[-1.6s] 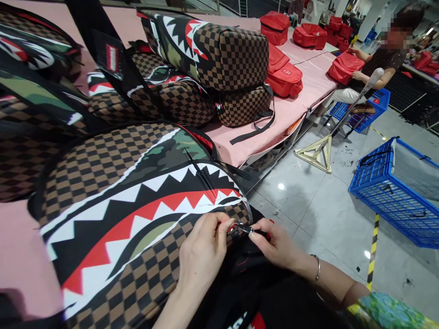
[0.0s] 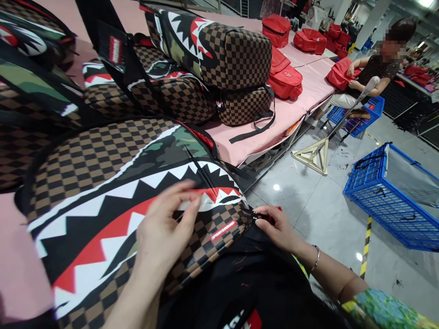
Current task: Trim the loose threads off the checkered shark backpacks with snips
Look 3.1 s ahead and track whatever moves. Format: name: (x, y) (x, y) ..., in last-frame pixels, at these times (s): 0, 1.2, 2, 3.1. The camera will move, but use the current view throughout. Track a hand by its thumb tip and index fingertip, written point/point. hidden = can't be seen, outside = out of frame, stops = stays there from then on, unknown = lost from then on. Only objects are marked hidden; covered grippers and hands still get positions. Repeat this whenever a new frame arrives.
checkered shark backpack: (137, 219) (134, 225) (128, 233) (122, 233)
thread snips with red ribbon: (259, 216) (236, 224) (240, 240) (226, 243)
left hand: (203, 203)/(199, 199) (202, 241)/(201, 249) (199, 242)/(201, 251) (188, 262)/(190, 271)
right hand: (256, 221)/(254, 217) (244, 221)/(236, 220) (240, 246)/(238, 245) (237, 244)/(223, 256)

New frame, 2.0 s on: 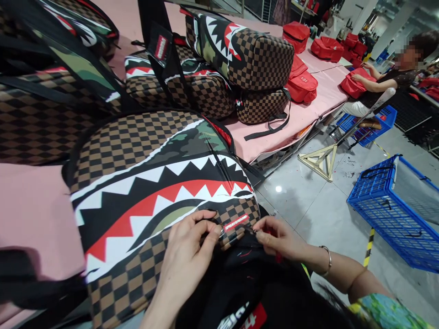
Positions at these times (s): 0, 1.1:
left hand: (218, 227)/(217, 237) (210, 244)/(209, 253)
right hand: (254, 236)/(251, 236) (256, 233)/(241, 243)

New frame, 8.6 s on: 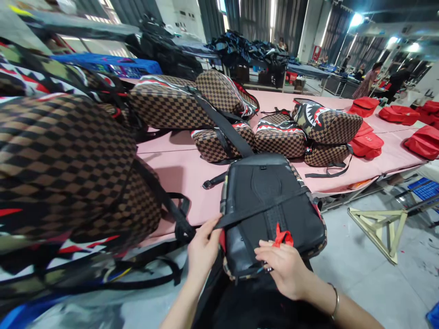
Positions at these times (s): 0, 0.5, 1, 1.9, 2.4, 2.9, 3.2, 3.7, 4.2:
checkered shark backpack: (270, 213) (269, 212) (269, 213) (265, 218) (264, 218) (267, 218) (266, 218) (264, 218) (260, 213)
thread snips with red ribbon: (269, 266) (269, 265) (280, 260) (249, 194) (242, 197) (246, 196) (246, 196) (242, 198) (325, 174)
right hand: (271, 268)/(255, 263) (272, 266)/(257, 262) (282, 262)/(268, 255) (243, 198)/(248, 195) (238, 200)/(243, 199) (240, 199)/(244, 196) (239, 201)/(244, 196) (238, 199)/(242, 199) (325, 174)/(319, 179)

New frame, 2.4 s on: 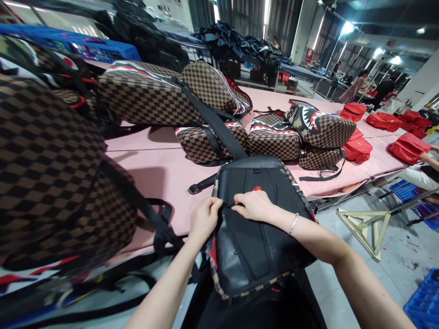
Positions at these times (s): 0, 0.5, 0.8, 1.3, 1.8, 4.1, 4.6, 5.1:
checkered shark backpack: (259, 226) (262, 226) (261, 226) (259, 226) (256, 222) hidden (286, 168) (263, 199)
thread snips with red ribbon: (237, 205) (241, 204) (240, 204) (237, 206) (326, 182) (323, 126) (311, 120) (300, 142)
left hand: (216, 201)/(216, 208) (221, 209)/(220, 211) (216, 208)/(217, 210) (214, 204)/(214, 207) (214, 209)/(208, 191) unknown
right hand: (232, 209)/(238, 206) (234, 207)/(239, 203) (233, 209)/(238, 204) (233, 207)/(237, 206) (327, 182)/(319, 186) (321, 122)/(317, 130) (307, 87)/(319, 106) (289, 144)/(290, 143)

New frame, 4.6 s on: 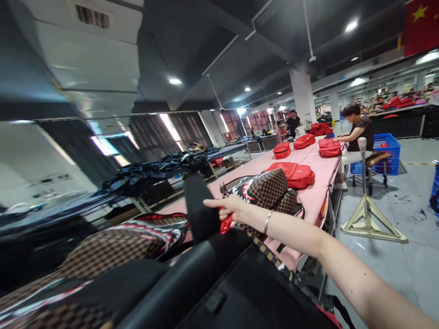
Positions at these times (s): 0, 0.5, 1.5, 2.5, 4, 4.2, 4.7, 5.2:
checkered shark backpack: (230, 288) outside outside outside stops
thread snips with red ribbon: (225, 218) (232, 240) (275, 327) outside (258, 321) (273, 303) outside outside
right hand: (198, 204)/(223, 202) (224, 252)/(224, 251) outside outside (262, 323)/(259, 325) (274, 311)/(270, 305) outside outside

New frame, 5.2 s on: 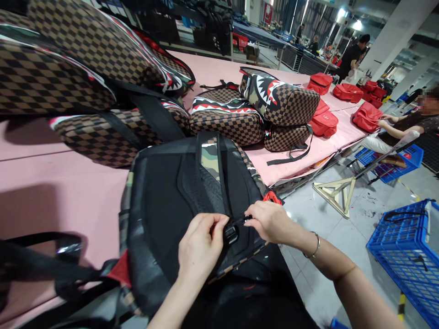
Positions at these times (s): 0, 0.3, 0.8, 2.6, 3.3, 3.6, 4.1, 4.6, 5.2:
checkered shark backpack: (195, 219) (195, 219) (196, 218) hidden (196, 208) (196, 204) (189, 195) (189, 192) (192, 193)
thread snips with red ribbon: (244, 218) (242, 218) (244, 223) (230, 222) (212, 203) (217, 200) (235, 207) (235, 205) (241, 199)
left hand: (224, 219)/(224, 224) (220, 220)/(221, 227) (217, 237)/(212, 239) unknown
right hand: (244, 224)/(247, 218) (243, 221)/(245, 220) (228, 236)/(233, 229) (234, 220)/(234, 220) (198, 215)/(215, 215) (205, 205)/(211, 205) (235, 213)/(231, 203) (236, 208)/(232, 199) (218, 207)/(222, 192)

